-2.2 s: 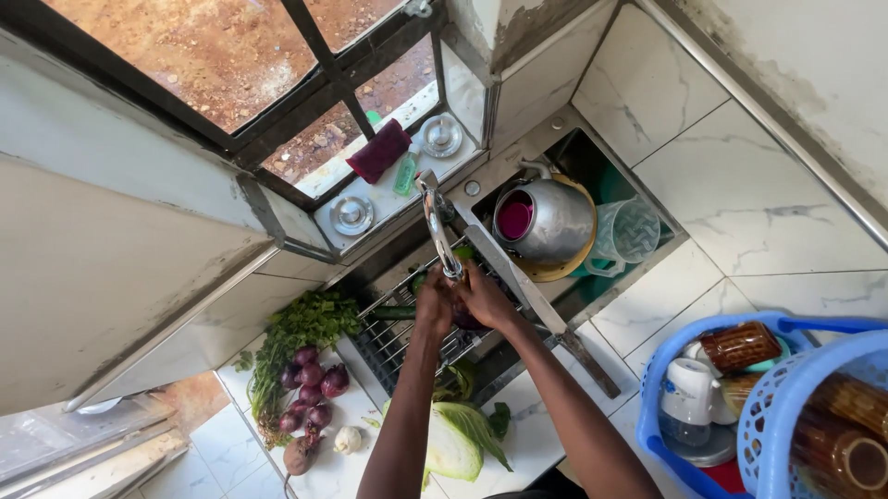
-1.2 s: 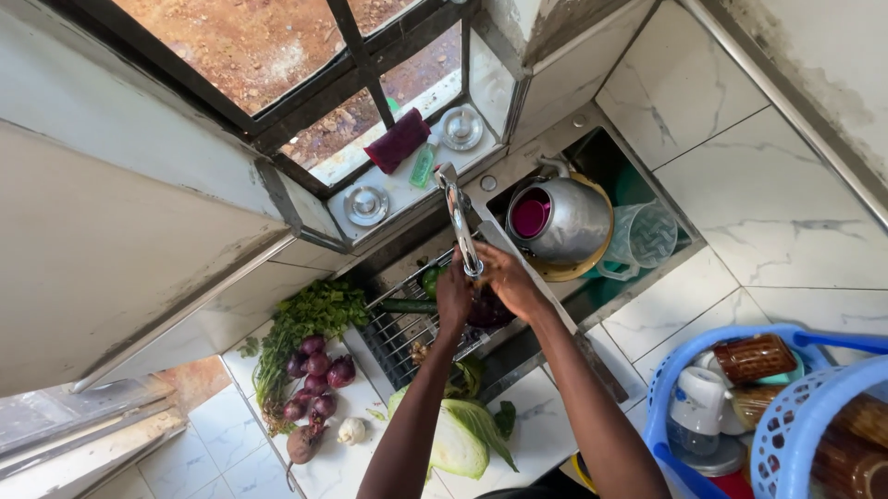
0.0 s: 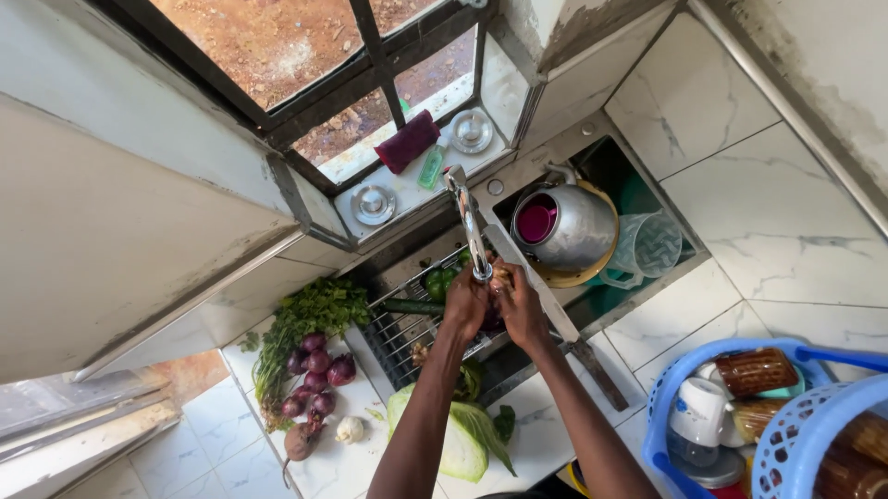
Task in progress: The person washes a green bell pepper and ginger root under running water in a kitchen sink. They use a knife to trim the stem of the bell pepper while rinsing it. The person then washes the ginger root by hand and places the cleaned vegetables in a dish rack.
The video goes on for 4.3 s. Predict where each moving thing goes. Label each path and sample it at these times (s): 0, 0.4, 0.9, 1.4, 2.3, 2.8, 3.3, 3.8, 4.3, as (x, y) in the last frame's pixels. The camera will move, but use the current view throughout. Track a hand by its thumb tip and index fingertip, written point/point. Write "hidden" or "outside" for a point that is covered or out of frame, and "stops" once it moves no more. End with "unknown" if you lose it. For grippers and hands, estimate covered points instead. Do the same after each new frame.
large ginger root: (497, 280) (493, 285) (493, 295) (485, 290) (486, 306) (468, 276) (474, 279) (479, 283) (485, 288)
left hand: (475, 263)/(491, 252) (465, 249)/(490, 257) (470, 257)/(489, 271) (462, 252)/(486, 275) (487, 259)/(503, 282) (457, 255)/(464, 256) (466, 247)/(482, 255) (503, 266)/(500, 266) (472, 274)/(479, 275)
right hand: (494, 280)/(498, 266) (500, 277)/(491, 280) (503, 288)/(496, 293) (479, 286)/(470, 282) (485, 304)/(489, 283) (475, 284)/(472, 285) (473, 249)/(461, 253) (507, 282)/(487, 264) (490, 278)/(483, 264)

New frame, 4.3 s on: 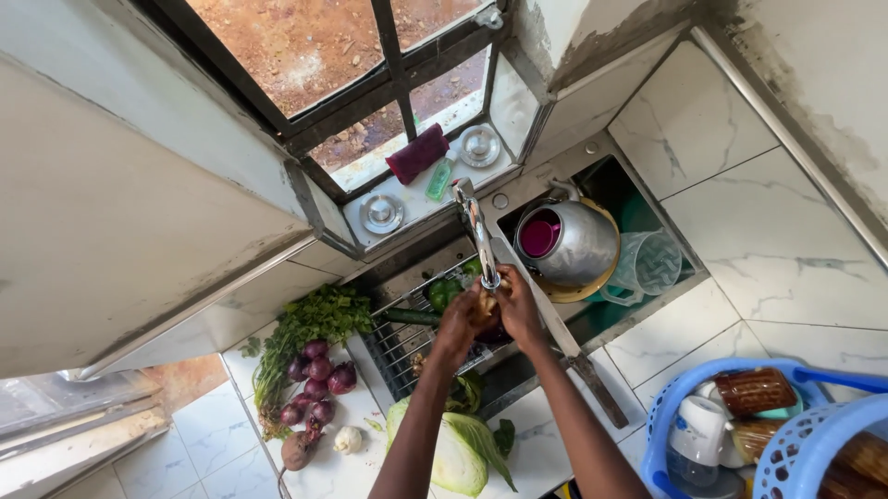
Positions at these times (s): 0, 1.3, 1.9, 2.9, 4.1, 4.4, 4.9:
left hand: (475, 284)/(480, 285) (473, 254)/(483, 261) (496, 282)/(511, 289) (472, 269)/(484, 284) (479, 264)/(489, 262) (477, 283)/(462, 269) (475, 262)/(490, 274)
right hand: (492, 289)/(485, 275) (503, 283)/(490, 271) (515, 303)/(512, 281) (502, 299)/(490, 300) (494, 297)/(494, 283) (482, 282)/(478, 289) (487, 297)/(487, 280)

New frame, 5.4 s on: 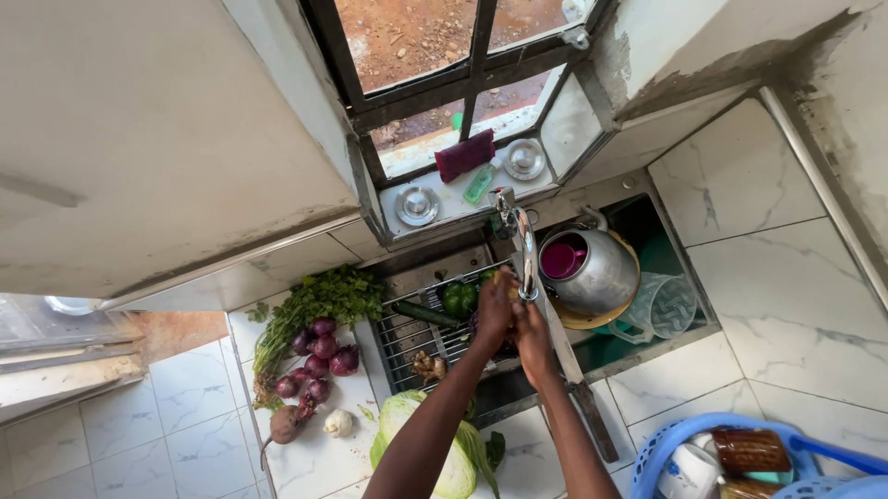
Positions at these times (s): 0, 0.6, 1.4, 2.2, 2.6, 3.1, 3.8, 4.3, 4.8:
large ginger root: (508, 288) (513, 326) (494, 293) (514, 282) (517, 295) (510, 310) (513, 300) (511, 304) (524, 312)
left hand: (507, 270)/(522, 289) (520, 274)/(516, 296) (475, 279)/(494, 295) (505, 282)/(512, 280) (500, 265)/(517, 288) (505, 284)/(510, 280) (511, 304)/(510, 277) (521, 299)/(515, 299) (506, 286)/(517, 283)
right hand: (517, 303)/(505, 299) (511, 310)/(511, 314) (502, 289)/(501, 280) (503, 288)/(513, 274) (514, 291)/(529, 283) (505, 318)/(510, 307) (519, 295)/(507, 306) (521, 292)/(510, 323) (524, 296)/(513, 314)

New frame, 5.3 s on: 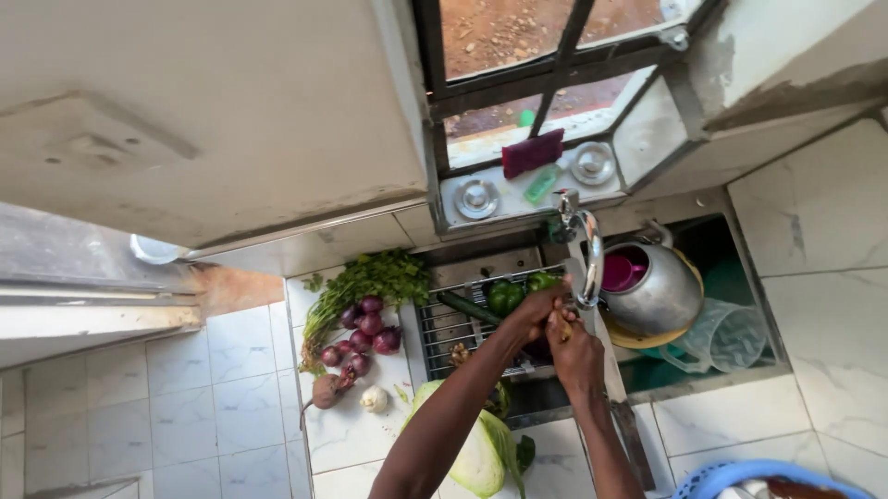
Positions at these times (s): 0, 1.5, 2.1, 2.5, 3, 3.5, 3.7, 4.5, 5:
large ginger root: (565, 324) (544, 284) (549, 305) (569, 293) (505, 329) (473, 344) (473, 344) (464, 344) (460, 344)
dark green cucumber: (469, 308) (469, 308) (469, 308) (469, 308) (462, 302) (519, 284) (560, 259) (552, 271) (558, 297)
left hand: (571, 278)/(563, 303) (525, 299)/(537, 292) (535, 299)/(544, 296) (570, 276)/(572, 306) (460, 337)/(475, 302) (546, 297)/(541, 296) (572, 274)/(569, 271) (563, 250)/(559, 274) (575, 300)/(578, 288)
right hand: (555, 310)/(561, 332) (557, 263)/(535, 277) (540, 313)/(548, 298) (574, 303)/(581, 284) (502, 323)/(498, 319) (549, 295)/(553, 286) (566, 305)/(565, 290) (525, 311)/(543, 324) (454, 351)/(456, 335)

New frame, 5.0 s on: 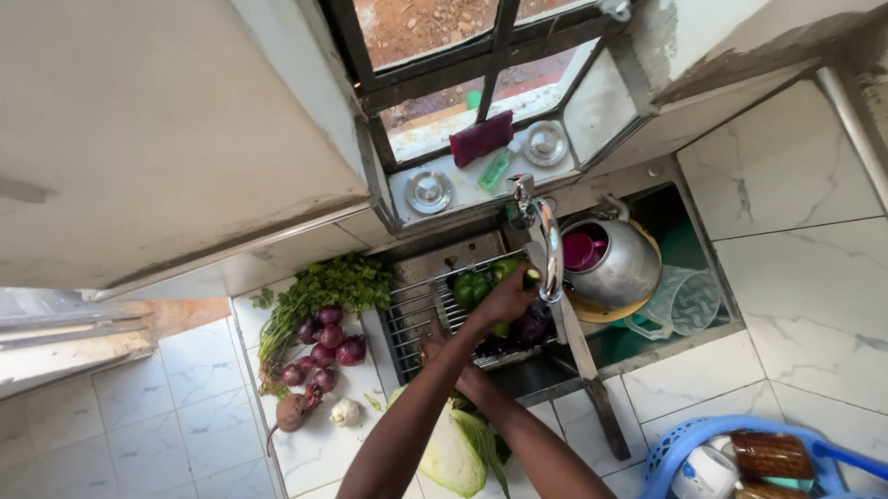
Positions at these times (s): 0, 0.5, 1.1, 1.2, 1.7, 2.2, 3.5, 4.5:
large ginger root: (429, 347) (404, 331) (275, 282) (263, 304) stops
dark green cucumber: (523, 288) (536, 308) (535, 313) (540, 314) (518, 307) (519, 282) (517, 255) (530, 276)
left hand: (540, 288)/(542, 275) (527, 253)/(530, 270) (542, 276)/(512, 275) (563, 267)/(534, 278) (530, 260)/(532, 273) (512, 222)/(507, 255) (520, 247)/(536, 260) (534, 254)/(542, 270)
right hand: (424, 350)/(425, 333) (402, 327)/(419, 310) (297, 289)/(308, 268) (331, 308)/(338, 291) (525, 299)/(516, 287) (516, 299)/(507, 299) (522, 296)/(524, 263) (524, 294)/(520, 313)

